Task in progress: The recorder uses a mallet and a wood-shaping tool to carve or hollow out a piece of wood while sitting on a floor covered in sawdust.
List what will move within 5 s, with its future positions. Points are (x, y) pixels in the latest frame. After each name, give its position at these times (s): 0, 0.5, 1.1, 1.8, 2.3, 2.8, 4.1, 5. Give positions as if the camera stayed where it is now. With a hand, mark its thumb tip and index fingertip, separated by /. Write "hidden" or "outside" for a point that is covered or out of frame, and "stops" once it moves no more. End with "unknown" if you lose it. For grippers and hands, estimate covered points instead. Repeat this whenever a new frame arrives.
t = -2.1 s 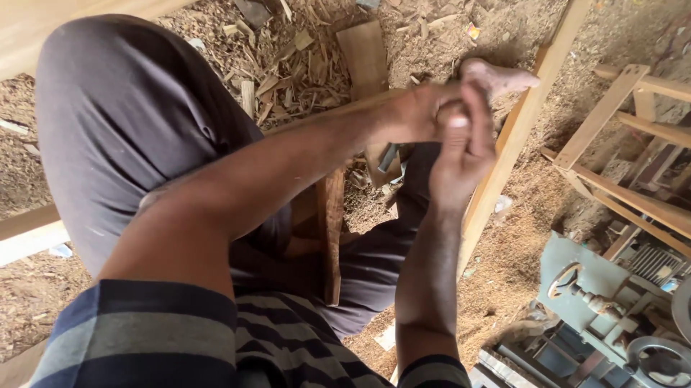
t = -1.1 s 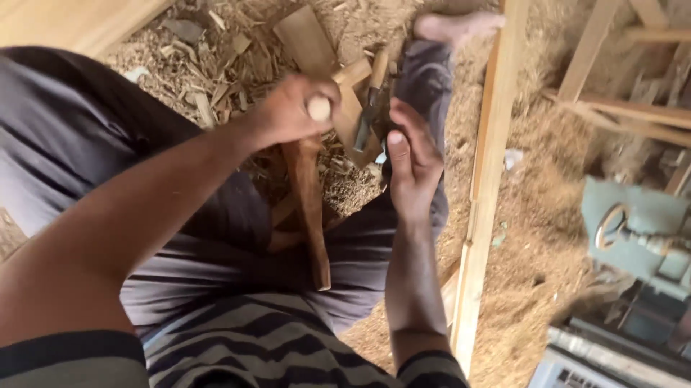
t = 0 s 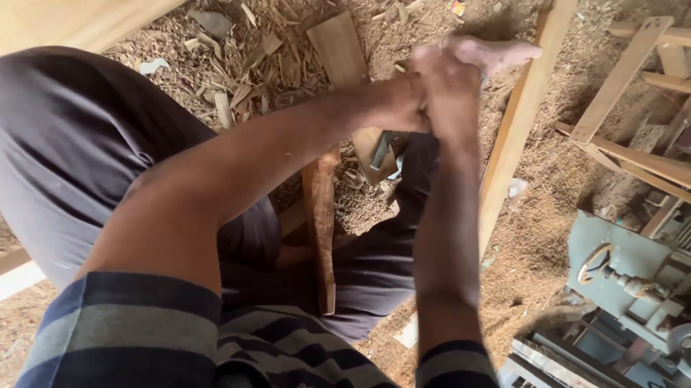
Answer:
narrow chisel with wooden handle: (406, 108) (422, 108) (427, 103) (425, 103) (424, 103) (423, 98) (421, 139) (390, 162)
long wooden rail with mortise slots: (18, 272) (18, 272) (18, 272) (18, 272) (18, 272) (18, 272) (18, 272) (300, 140)
left hand: (429, 128)/(439, 111) (428, 129)/(439, 112) (422, 125)/(429, 109) (425, 119)/(426, 106) (426, 124)/(436, 103) (426, 117)/(423, 105) (508, 101)/(516, 51) (68, 194)/(46, 172)
right hand: (474, 70)/(462, 64) (442, 46)/(432, 54) (589, 81)/(515, 52) (410, 32)/(389, 61) (465, 39)/(434, 49) (438, 19)/(422, 45) (450, 96)/(451, 79) (388, 153)/(389, 148)

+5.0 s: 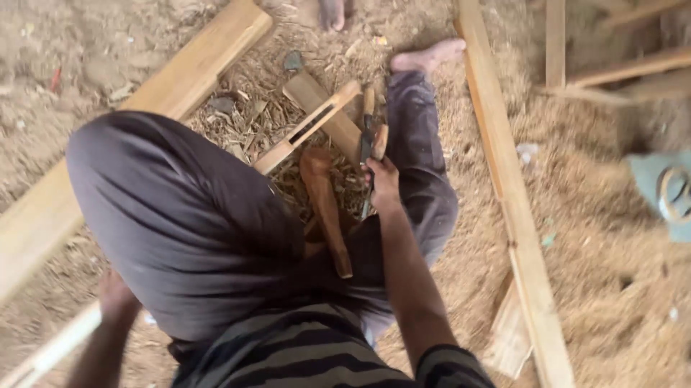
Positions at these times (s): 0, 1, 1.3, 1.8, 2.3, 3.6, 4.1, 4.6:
narrow chisel with wooden handle: (375, 164) (377, 144) (361, 147) (321, 153) (329, 152) (374, 165) (369, 165) (339, 122)
long wooden rail with mortise slots: (279, 151) (263, 149) (273, 155) (277, 157) (287, 162) (264, 146) (269, 144) (281, 148)
left hand: (152, 261)/(139, 251) (155, 260)/(133, 242) (157, 277)/(147, 258) (169, 287)/(156, 268) (178, 282)/(169, 271) (160, 228)/(148, 215) (179, 222)/(159, 204) (203, 247)/(176, 220)
right hand: (369, 156)/(369, 154) (370, 147)/(372, 146) (354, 148)/(366, 140) (317, 140)/(318, 125) (313, 148)/(319, 132) (366, 149)/(367, 153) (359, 153)/(358, 158) (331, 103)/(339, 101)

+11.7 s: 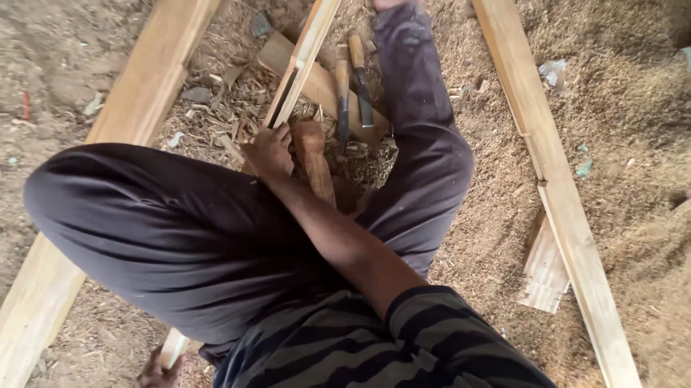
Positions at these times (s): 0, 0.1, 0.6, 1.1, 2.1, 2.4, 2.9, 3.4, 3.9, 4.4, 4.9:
narrow chisel with wooden handle: (342, 97) (342, 97) (342, 97) (334, 143) (226, 69) (248, 85) (269, 121) (265, 130) (260, 139) (256, 147) (257, 137)
club-shaped wooden mallet: (316, 172) (316, 172) (316, 172) (316, 172) (325, 228) (332, 207) (362, 116) (286, 141) (283, 135) (286, 126) (307, 98)
long wooden rail with mortise slots: (270, 131) (272, 135) (283, 175) (294, 181) (267, 192) stops
left hand: (181, 352)/(165, 336) (180, 350)/(163, 335) (192, 365)/(180, 358) (201, 345)/(194, 332) (261, 88)/(248, 84) (284, 114)/(275, 116) (299, 134)/(288, 134) (304, 156)/(291, 126) (297, 148)/(291, 128) (289, 147)/(285, 133) (286, 144)/(281, 138)
right hand: (244, 147)/(287, 123) (248, 151)/(294, 124) (319, 156)/(342, 132) (335, 162)/(354, 145) (313, 261)/(338, 224) (320, 247)/(346, 208) (343, 197)/(373, 143) (322, 210)/(332, 164) (318, 207)/(333, 155) (319, 199)/(337, 145) (327, 183)/(343, 152)

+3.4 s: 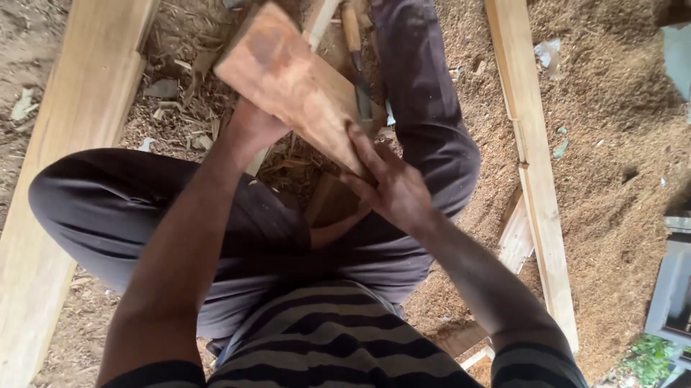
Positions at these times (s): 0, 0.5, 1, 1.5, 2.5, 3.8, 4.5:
narrow chisel with wooden handle: (281, 84) (276, 94) (271, 105) (268, 90) (271, 85) (248, 6) hidden
club-shaped wooden mallet: (300, 95) (297, 87) (302, 76) (331, 43) (346, 78) (366, 100) (295, 74)
left hand: (319, 112)/(306, 76) (310, 102)/(303, 77) (301, 101)/(298, 84) (295, 96)/(289, 88) (304, 93)/(293, 80) (292, 55)/(274, 64) (294, 78)/(287, 72)
right hand: (349, 178)/(365, 127) (345, 175)/(364, 116) (348, 167)/(370, 105) (363, 153)/(375, 113) (347, 161)/(362, 136) (369, 150)/(359, 168) (373, 162)/(388, 116)

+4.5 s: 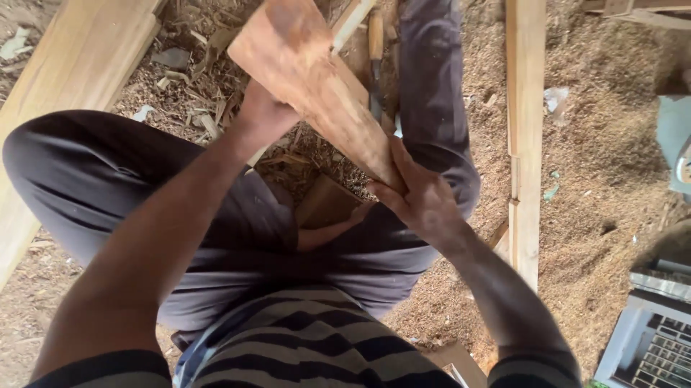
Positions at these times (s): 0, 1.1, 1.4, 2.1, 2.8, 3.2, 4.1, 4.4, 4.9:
narrow chisel with wooden handle: hidden (295, 99) (293, 89) (301, 96) (295, 89) (298, 110) (287, 100) (293, 113) (325, 55)
club-shaped wooden mallet: (318, 95) (322, 87) (602, 175) (546, 117) (604, 190) (342, 87) (346, 108) (369, 126) (412, 128)
left hand: (319, 100)/(313, 92) (317, 111)/(315, 84) (320, 96)/(307, 98) (324, 114)/(312, 105) (322, 97)/(308, 96) (318, 116)/(313, 101) (312, 114)/(303, 104) (311, 119)/(298, 113) (341, 73)/(327, 68)
right hand: (382, 191)/(402, 151) (359, 194)/(381, 150) (479, 244)/(467, 197) (377, 190)/(393, 158) (476, 260)/(453, 208) (372, 193)/(385, 182) (360, 192)/(365, 185) (371, 208)/(366, 207) (372, 209)/(367, 192)

